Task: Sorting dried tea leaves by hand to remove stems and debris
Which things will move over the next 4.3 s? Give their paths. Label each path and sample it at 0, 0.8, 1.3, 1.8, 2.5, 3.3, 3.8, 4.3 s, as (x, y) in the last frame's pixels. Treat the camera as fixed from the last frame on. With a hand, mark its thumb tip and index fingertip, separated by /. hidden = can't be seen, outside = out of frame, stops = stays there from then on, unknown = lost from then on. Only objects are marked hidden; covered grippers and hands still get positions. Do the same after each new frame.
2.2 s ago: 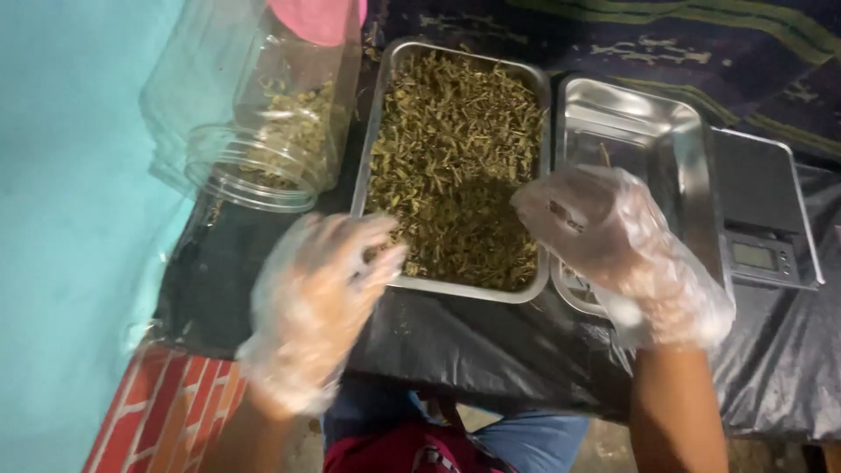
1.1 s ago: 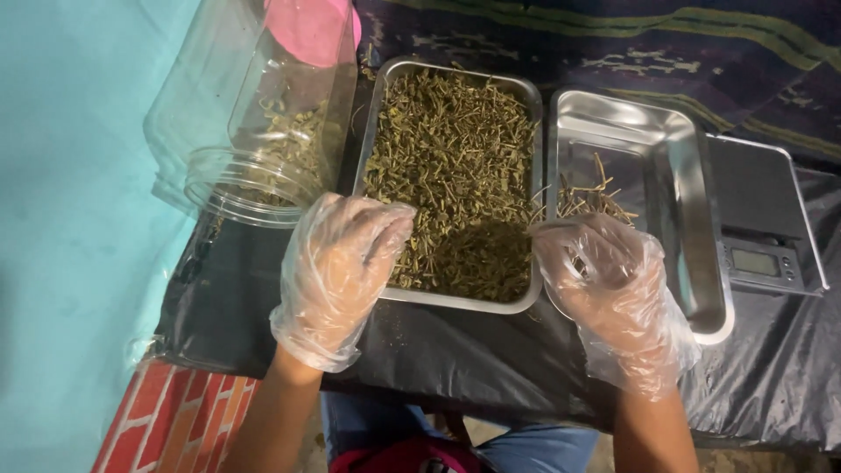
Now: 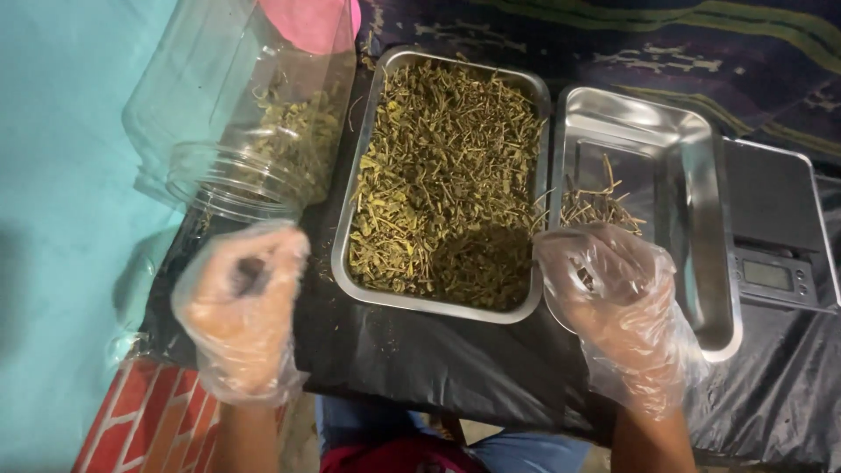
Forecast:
left hand: (308, 227)/(291, 226) (403, 226)/(405, 207) (389, 262)/(443, 198) (526, 280)/(518, 257) (492, 211)/(468, 215) (472, 219)/(439, 217) (439, 173)/(422, 188) (452, 176)/(443, 178)
right hand: (537, 247)/(545, 253) (549, 241)/(543, 251) (541, 245)/(536, 251) (530, 246)/(529, 249) (630, 219)/(647, 235) (431, 293)/(424, 279) (615, 221)/(621, 205) (499, 240)/(495, 227)

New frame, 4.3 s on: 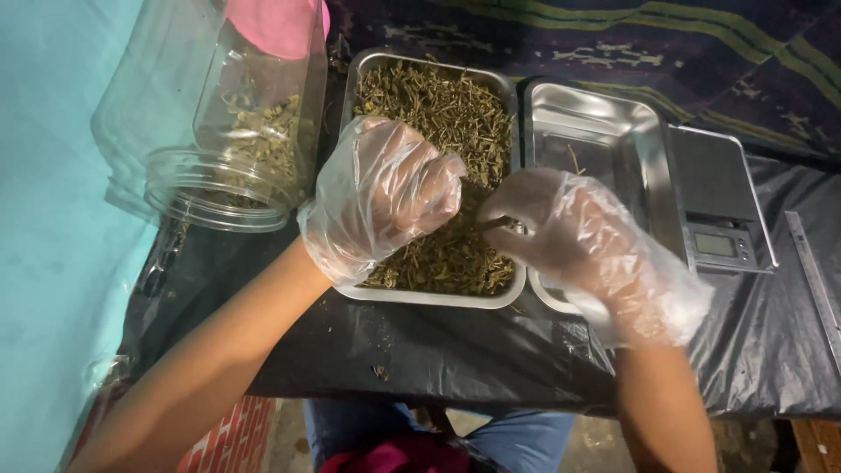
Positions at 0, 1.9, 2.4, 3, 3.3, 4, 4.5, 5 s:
left hand: (442, 170)/(433, 172) (375, 140)/(389, 153) (380, 137)/(392, 153) (390, 136)/(398, 156) (389, 136)/(395, 158) (470, 228)/(513, 200) (255, 218)/(236, 222) (244, 241)/(250, 244)
right hand: (487, 229)/(482, 218) (548, 191)/(543, 176) (537, 195)/(543, 191) (568, 155)/(568, 163) (598, 151)/(595, 160) (517, 226)/(524, 226) (517, 218)/(522, 217) (512, 216)/(517, 212)

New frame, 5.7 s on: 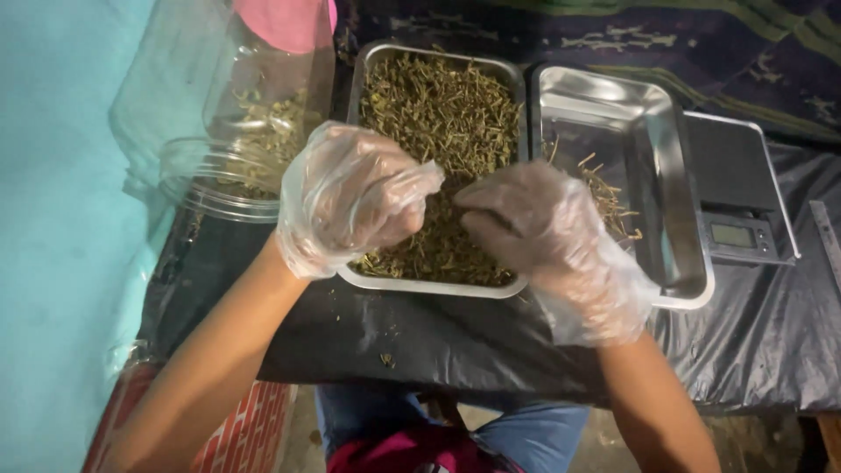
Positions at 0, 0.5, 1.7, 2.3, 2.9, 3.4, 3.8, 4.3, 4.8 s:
dried green tea leaf: hidden hidden hidden hidden hidden hidden (454, 198) (332, 222) hidden
left hand: (421, 192)/(417, 173) (422, 196)/(430, 193) (459, 189)/(501, 187) (247, 229)/(238, 241) (282, 189)/(264, 203) (275, 206)/(272, 241) (448, 220)/(431, 193) (331, 232)/(324, 226) (272, 191)/(273, 171)
right hand: (465, 214)/(459, 202) (439, 225)/(451, 206) (607, 223)/(554, 178) (524, 214)/(525, 221) (445, 231)/(445, 215) (401, 217)/(407, 204) (459, 198)/(456, 203) (482, 190)/(492, 192) (477, 203)/(481, 201)

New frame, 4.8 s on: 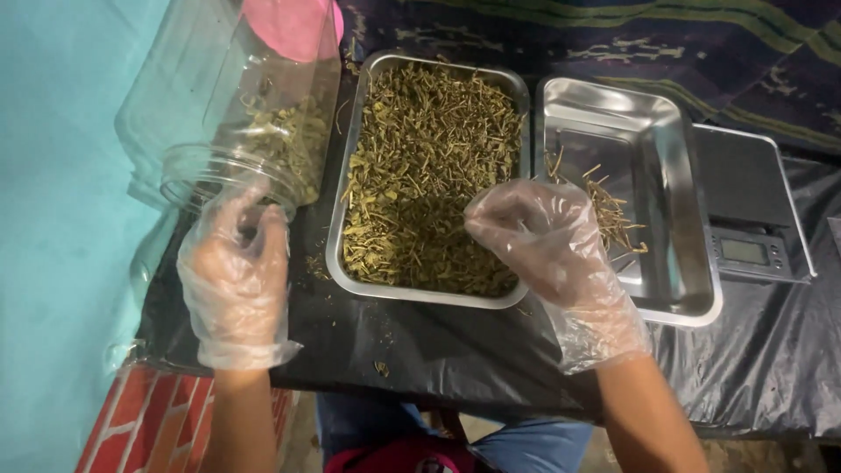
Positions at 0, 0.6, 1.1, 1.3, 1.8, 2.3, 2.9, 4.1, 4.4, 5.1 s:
dried yellow-green tea leaf: hidden hidden (355, 224) (354, 228) (361, 235) (234, 232) hidden hidden hidden hidden
left hand: (263, 206)/(264, 186) (352, 236)/(355, 213) (353, 232)/(351, 224) (352, 238)/(349, 234) (345, 240)/(347, 234) (214, 236)/(223, 241) (344, 272)/(321, 292) (458, 173)/(454, 155) (466, 182)/(460, 163) (457, 192)/(444, 172)
right hand: (467, 222)/(472, 221) (448, 243)/(448, 237) (449, 246)/(449, 241) (454, 245)/(453, 242) (459, 244)/(457, 236) (462, 248)/(461, 238) (459, 240)/(459, 233) (473, 243)/(464, 242) (534, 214)/(585, 153) (462, 225)/(471, 213)

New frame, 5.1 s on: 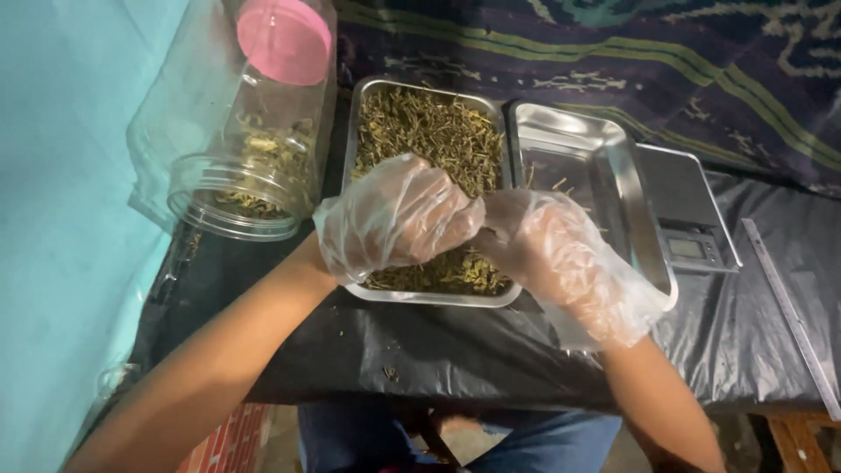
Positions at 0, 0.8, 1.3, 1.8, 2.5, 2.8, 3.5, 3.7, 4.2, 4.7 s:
thin dried tea sprig: hidden (493, 200) (501, 201) (494, 212) (475, 209) hidden hidden hidden hidden hidden
left hand: (473, 194)/(455, 179) (493, 218)/(464, 200) (505, 234)/(471, 214) (484, 202)/(485, 193) (439, 212)/(448, 179) (453, 193)/(467, 174) (447, 202)/(447, 171) (451, 198)/(444, 170) (455, 187)/(445, 180) (447, 179)/(464, 166)
right hand: (468, 229)/(474, 219) (565, 210)/(516, 205) (514, 205)/(517, 206) (511, 218)/(505, 218) (485, 213)/(474, 201) (425, 226)/(439, 192) (582, 219)/(584, 222) (588, 236)/(592, 235) (598, 243)/(607, 223) (494, 235)/(494, 232)

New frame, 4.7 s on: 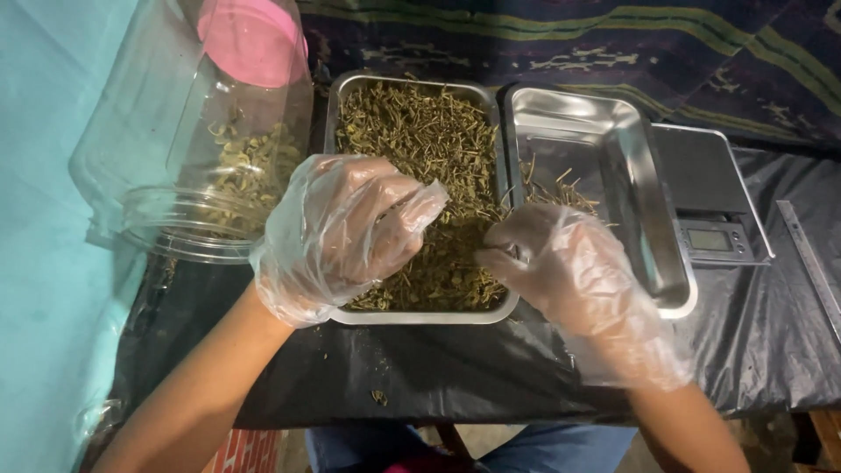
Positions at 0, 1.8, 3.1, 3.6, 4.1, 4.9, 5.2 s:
left hand: (414, 206)/(432, 190) (391, 194)/(403, 186) (406, 187)/(423, 176) (402, 191)/(420, 190) (403, 193)/(426, 198) (391, 178)/(422, 203) (395, 184)/(434, 201)
right hand: (485, 248)/(487, 242) (412, 228)/(408, 188) (482, 220)/(468, 225) (469, 228)/(496, 223) (480, 213)/(486, 203) (465, 206)/(468, 201) (474, 202)/(478, 206)

